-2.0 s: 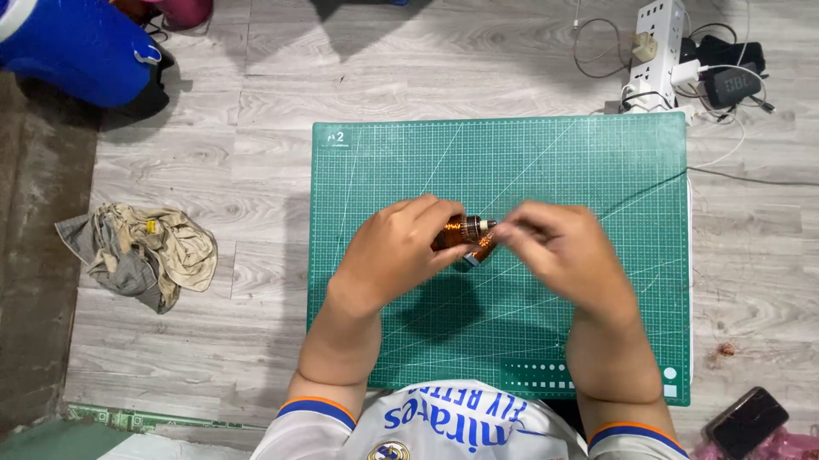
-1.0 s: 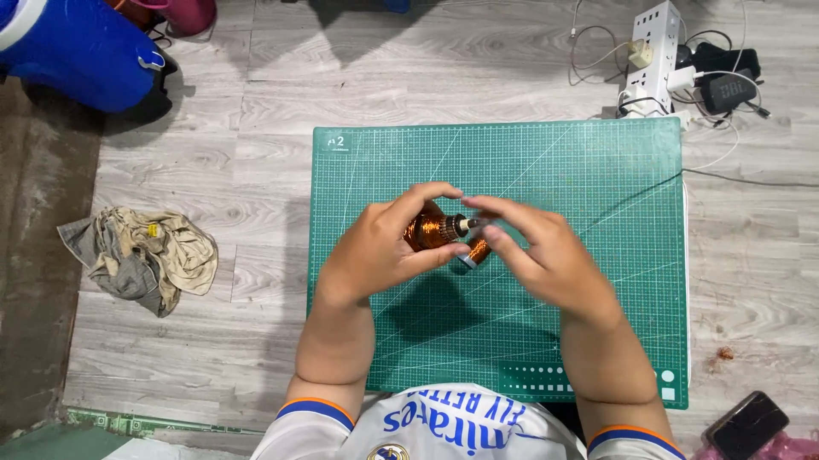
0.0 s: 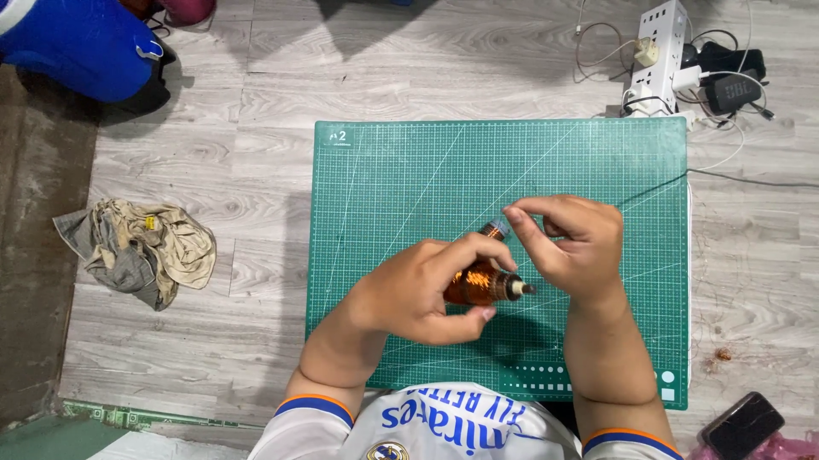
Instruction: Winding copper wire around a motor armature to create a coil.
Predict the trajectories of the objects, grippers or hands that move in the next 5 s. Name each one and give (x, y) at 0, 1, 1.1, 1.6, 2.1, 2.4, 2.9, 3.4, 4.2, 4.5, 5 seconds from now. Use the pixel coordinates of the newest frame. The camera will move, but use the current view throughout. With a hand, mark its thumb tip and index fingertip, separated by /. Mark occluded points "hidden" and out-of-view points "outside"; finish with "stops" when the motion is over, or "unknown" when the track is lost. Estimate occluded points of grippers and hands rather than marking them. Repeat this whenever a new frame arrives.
copper-wound motor armature: (477, 284) (481, 228) (494, 235) (515, 293) (510, 309) (463, 274) (406, 234) (403, 212) (448, 216) (449, 214) (478, 207)
left hand: (489, 309)/(513, 262) (482, 241)/(495, 212) (485, 249)/(506, 219) (518, 314)/(547, 222) (509, 326)/(540, 287) (466, 298)/(494, 265) (396, 238)/(426, 220) (410, 210)/(428, 196) (464, 224)/(484, 202) (466, 220)/(488, 201) (479, 210)/(501, 187)
right hand: (511, 208)/(512, 215) (499, 252)/(494, 252) (500, 258)/(498, 257) (532, 270)/(532, 268) (549, 249)/(546, 250) (587, 203)/(577, 208) (673, 198)/(657, 210) (644, 204)/(636, 202) (500, 219)/(492, 218) (502, 229)/(495, 230) (498, 234)/(499, 238)

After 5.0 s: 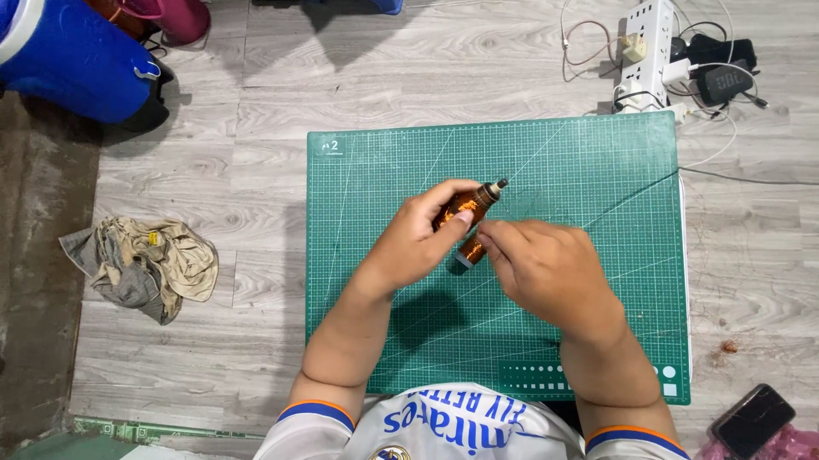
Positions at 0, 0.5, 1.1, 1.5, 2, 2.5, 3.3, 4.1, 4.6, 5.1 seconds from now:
copper-wound motor armature: (463, 208) (484, 252) (499, 302) (470, 265) (448, 224) (478, 257) (514, 310) (479, 269) (454, 220) (482, 249)
left hand: (464, 211)/(485, 188) (485, 273)/(507, 197) (504, 330)/(517, 222) (482, 285)/(502, 227) (463, 237)/(470, 201) (483, 270)/(495, 237) (514, 331)/(535, 235) (497, 286)/(503, 245) (466, 223)/(462, 200) (484, 259)/(494, 235)
right hand: (483, 234)/(485, 238) (505, 248)/(506, 253) (508, 262)/(514, 263) (499, 254)/(507, 258) (494, 251)/(487, 257) (501, 268)/(499, 275) (523, 289)/(518, 287) (509, 251)/(504, 248) (497, 251)/(488, 256) (493, 267)/(488, 273)

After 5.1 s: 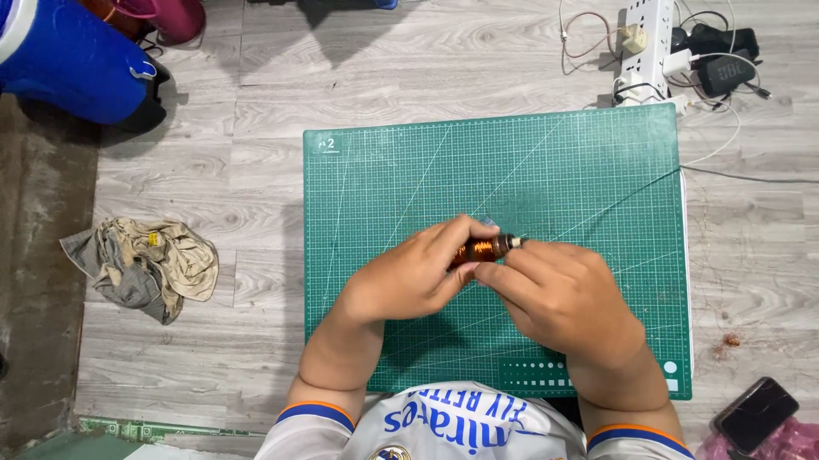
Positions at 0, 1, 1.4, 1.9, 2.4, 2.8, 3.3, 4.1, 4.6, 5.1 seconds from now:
copper-wound motor armature: (479, 249) (505, 295) (472, 254) (454, 213) (447, 216) (461, 240) (465, 246) (451, 223) (477, 245) (477, 266)
left hand: (480, 260)/(490, 235) (518, 321)/(536, 233) (491, 266)/(508, 230) (447, 203)/(460, 185) (447, 211)/(457, 193) (476, 247)/(480, 219) (478, 259)/(468, 198) (445, 214)/(461, 207) (481, 245)/(492, 230) (485, 285)/(493, 232)
right hand: (490, 267)/(485, 273) (517, 278)/(527, 275) (515, 238)/(507, 245) (495, 227)/(500, 236) (461, 228)/(457, 230) (461, 225)/(457, 224) (464, 226)/(458, 222) (488, 235)/(485, 230) (495, 261)/(497, 260) (493, 252)/(493, 252)

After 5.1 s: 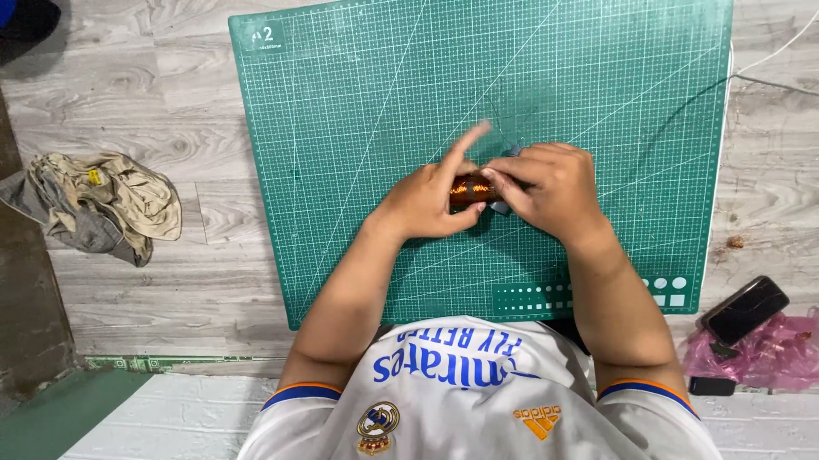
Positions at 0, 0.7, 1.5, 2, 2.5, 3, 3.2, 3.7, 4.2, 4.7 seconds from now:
copper-wound motor armature: (470, 189) (455, 169) (465, 206) (461, 210) (462, 210) (447, 184) (458, 192) (466, 214) (451, 184) (466, 205)
left hand: (480, 212)/(490, 145) (468, 181)/(474, 145) (472, 220)/(461, 192) (468, 226)/(467, 188) (465, 216)/(468, 177) (447, 194)/(443, 166) (450, 198)/(449, 175) (470, 217)/(465, 194) (450, 198)/(445, 168) (449, 208)/(456, 182)
right hand: (489, 171)/(489, 170) (486, 184)/(481, 185) (481, 190)/(473, 197) (472, 192)/(467, 192) (469, 185)/(467, 183) (462, 196)/(463, 203) (465, 199)/(467, 207) (481, 175)/(477, 178) (466, 198)/(470, 202) (474, 187)/(472, 192)

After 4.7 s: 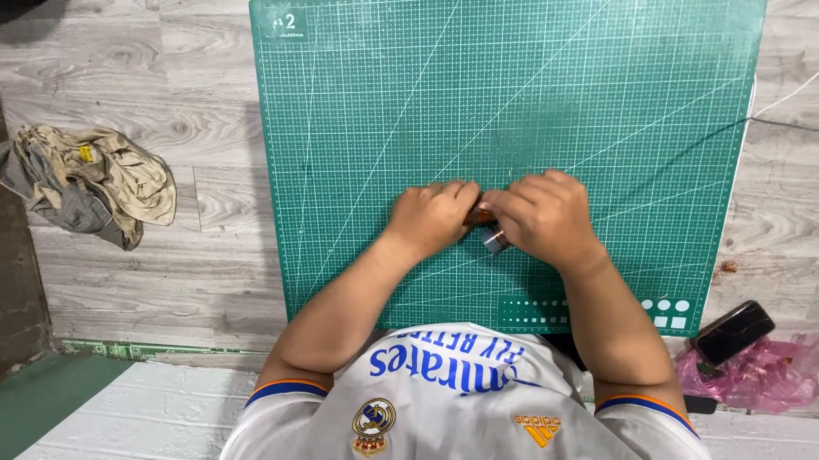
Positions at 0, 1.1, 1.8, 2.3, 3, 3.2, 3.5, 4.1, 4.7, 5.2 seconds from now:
copper-wound motor armature: (479, 213) (476, 214) (485, 227) (464, 198) (445, 185) (450, 187) (440, 192) (452, 193) (454, 203) (469, 217)
left hand: (460, 215)/(470, 190) (466, 215)/(472, 191) (486, 231)/(481, 213) (470, 206)/(465, 186) (469, 204)/(467, 178) (474, 210)/(482, 175) (456, 220)/(473, 185) (472, 219)/(481, 191) (454, 203)/(489, 176) (485, 226)/(503, 222)
right hand: (492, 198)/(490, 202) (491, 202)/(488, 205) (497, 202)/(490, 204) (499, 199)/(497, 205) (484, 212)/(493, 222) (487, 214)/(497, 223) (486, 214)/(495, 225) (502, 192)/(502, 170) (517, 181)/(505, 182) (571, 180)/(551, 192)

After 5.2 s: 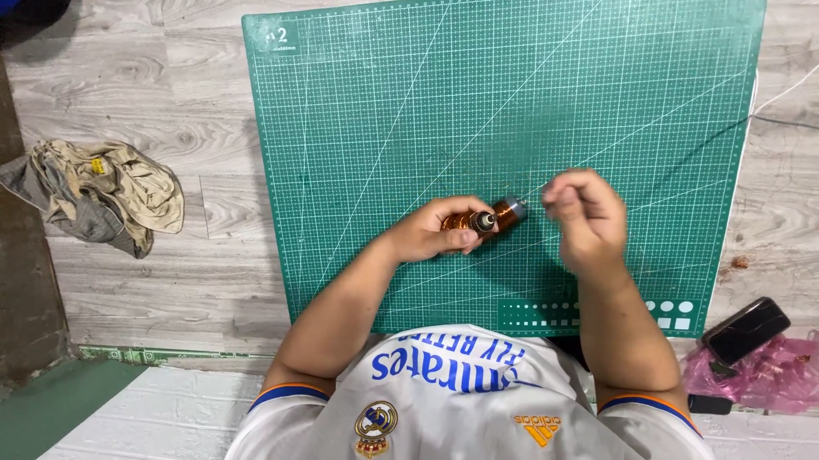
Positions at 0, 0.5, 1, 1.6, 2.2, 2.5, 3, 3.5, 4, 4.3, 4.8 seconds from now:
copper-wound motor armature: (463, 225) (460, 213) (465, 236) (450, 219) (461, 199) (471, 211) (473, 245) (462, 234) (453, 208) (454, 214) (467, 234)
left hand: (478, 234)/(498, 229) (470, 226)/(493, 180) (478, 251)/(498, 176) (451, 218)/(483, 203) (463, 198)/(481, 185) (469, 210)/(490, 201) (481, 261)/(486, 239) (477, 258)/(482, 186) (467, 222)/(463, 190) (462, 226)/(460, 202) (471, 250)/(466, 216)
right hand: (565, 186)/(545, 198) (539, 217)/(507, 196) (483, 213)/(482, 205) (481, 218)/(482, 220) (474, 226)/(480, 230) (476, 225)/(479, 230) (487, 229)/(482, 230) (491, 213)/(483, 216) (490, 218)/(484, 224) (483, 225)/(485, 231) (483, 218)/(485, 223)

